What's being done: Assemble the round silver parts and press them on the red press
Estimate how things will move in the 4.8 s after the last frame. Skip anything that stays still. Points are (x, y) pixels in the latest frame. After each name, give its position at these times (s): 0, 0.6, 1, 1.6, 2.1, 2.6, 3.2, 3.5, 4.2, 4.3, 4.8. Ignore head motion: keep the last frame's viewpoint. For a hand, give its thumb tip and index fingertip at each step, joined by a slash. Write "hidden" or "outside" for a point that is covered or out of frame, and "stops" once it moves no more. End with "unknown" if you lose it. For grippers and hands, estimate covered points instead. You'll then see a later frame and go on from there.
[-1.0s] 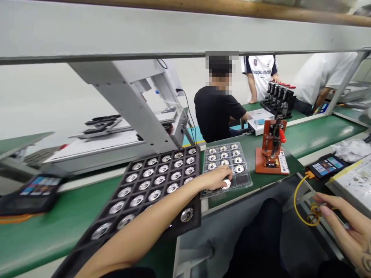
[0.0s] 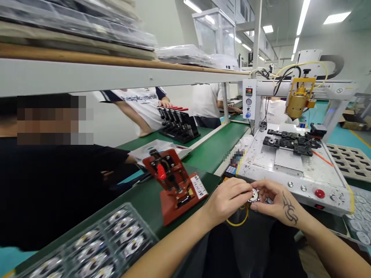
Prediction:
round silver watch case: (253, 195) (370, 191) (311, 155) (260, 148) (222, 142) stops
round silver watch case: (272, 141) (300, 157) (295, 142) (262, 155) (281, 215) (280, 231) (283, 230) (263, 226) (241, 217) stops
flat silver case back disc: hidden hidden hidden hidden hidden hidden (324, 242) (295, 234) (273, 227) (273, 228) (270, 229)
left hand: (158, 203)/(167, 202) (177, 155)/(177, 149) (177, 142)/(175, 137) (162, 160)/(161, 148) (172, 201)/(172, 191) (173, 223)/(176, 213) (178, 223)/(180, 212) (183, 232)/(176, 217) (170, 221)/(175, 216) (169, 221)/(174, 216) (171, 225)/(176, 218)
right hand: (159, 210)/(157, 194) (216, 183)/(218, 173) (183, 154)/(186, 149) (176, 150)/(177, 150) (248, 197)/(258, 202) (180, 210)/(177, 208) (202, 219)/(200, 221) (195, 219)/(196, 223) (197, 226)/(200, 236) (196, 227)/(201, 238) (194, 227)/(198, 239)

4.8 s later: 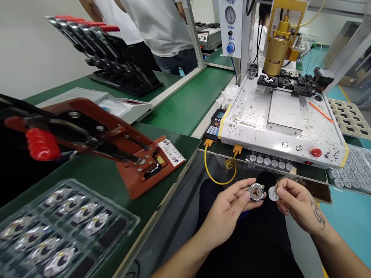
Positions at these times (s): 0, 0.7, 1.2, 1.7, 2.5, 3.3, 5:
round silver watch case: (256, 192) (254, 190) (254, 189) (254, 188) (246, 182) (219, 146) hidden
flat silver case back disc: (274, 194) (255, 191) (255, 190) (253, 186) (244, 179) (215, 139) hidden
left hand: (162, 195)/(165, 184) (167, 199)/(170, 186) (166, 200)/(171, 187) (158, 199)/(161, 177) (154, 198)/(152, 204) (77, 175)/(83, 172) outside
right hand: (185, 191)/(187, 199) (171, 194)/(175, 202) (170, 193)/(175, 201) (164, 196)/(162, 194) (154, 197)/(159, 197) (135, 186)/(123, 171) unknown

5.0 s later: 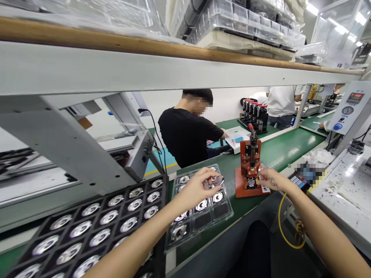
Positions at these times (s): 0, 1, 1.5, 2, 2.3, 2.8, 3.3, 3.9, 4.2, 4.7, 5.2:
round silver watch case: (217, 181) (273, 216) (295, 229) (263, 220) (253, 231) (327, 256) outside outside outside outside outside
left hand: (130, 187)/(131, 181) (161, 218)/(166, 204) (173, 229)/(179, 213) (170, 244)/(160, 231) (157, 265)/(143, 258) (189, 256)/(173, 251) (218, 248)/(201, 240) (231, 261)/(208, 247) (228, 256)/(209, 245) (227, 250)/(208, 243) (225, 245)/(209, 241)

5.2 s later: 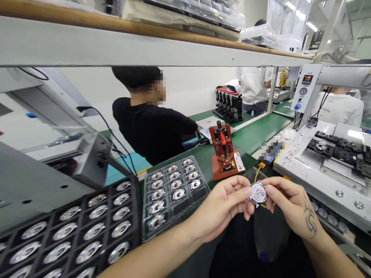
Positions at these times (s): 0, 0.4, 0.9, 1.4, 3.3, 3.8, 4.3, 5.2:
round silver watch case: (258, 193) (258, 194) (256, 192) (250, 192) (127, 192) hidden hidden hidden
round silver watch case: (157, 222) (157, 222) (157, 222) (157, 222) (157, 222) (157, 222) (163, 176) outside
left hand: (165, 191)/(160, 195) (165, 190)/(160, 194) (166, 194)/(162, 193) (164, 197)/(162, 195) outside (38, 248)/(43, 250) (95, 204)/(93, 208) (222, 152)/(224, 141)
right hand: (174, 190)/(167, 189) (173, 190)/(167, 190) (173, 191)/(168, 190) (166, 195)/(162, 196) unknown

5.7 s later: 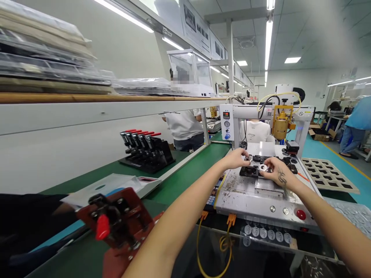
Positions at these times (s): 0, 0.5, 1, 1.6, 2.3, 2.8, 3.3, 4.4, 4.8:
round silver watch case: (248, 158) (217, 168) (237, 236) (248, 242) (258, 251) (241, 250) (238, 248) (243, 247) (231, 234)
round silver watch case: (264, 168) (240, 166) (185, 169) stops
flat silver case back disc: hidden hidden hidden hidden (271, 246) (245, 244) (227, 244) (229, 244) (222, 233)
left hand: (157, 168)/(157, 163) (139, 181)/(138, 172) (142, 230)/(142, 215) (155, 263)/(155, 248) (162, 269)/(159, 249) (152, 266)/(155, 256) (151, 274)/(157, 256) outside/(162, 263) (150, 274)/(146, 250)
right hand: (169, 175)/(172, 171) (155, 173)/(159, 173) (226, 209)/(234, 210) (160, 243)/(157, 240) (177, 249)/(176, 250) (169, 256)/(175, 270) (163, 262)/(170, 277) (162, 277)/outside (154, 267)/(158, 271)

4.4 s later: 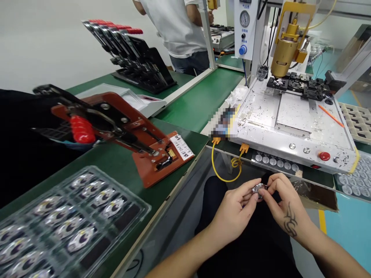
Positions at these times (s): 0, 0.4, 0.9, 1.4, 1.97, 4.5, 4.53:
round silver watch case: (259, 190) (263, 182) (248, 178) (226, 137) (187, 114) (110, 116) (110, 116)
flat silver case back disc: (260, 189) (260, 180) (244, 173) (222, 135) (188, 114) hidden hidden
red-handled press lever: (82, 130) (82, 130) (82, 130) (173, 101) (92, 74) stops
left hand: (169, 199)/(172, 184) (163, 191)/(159, 174) (155, 190)/(151, 191) (33, 142)/(36, 158) outside outside outside
right hand: (171, 193)/(178, 199) (166, 187)/(168, 189) (155, 196)/(152, 177) (141, 176)/(133, 164) (96, 165)/(93, 158) unknown

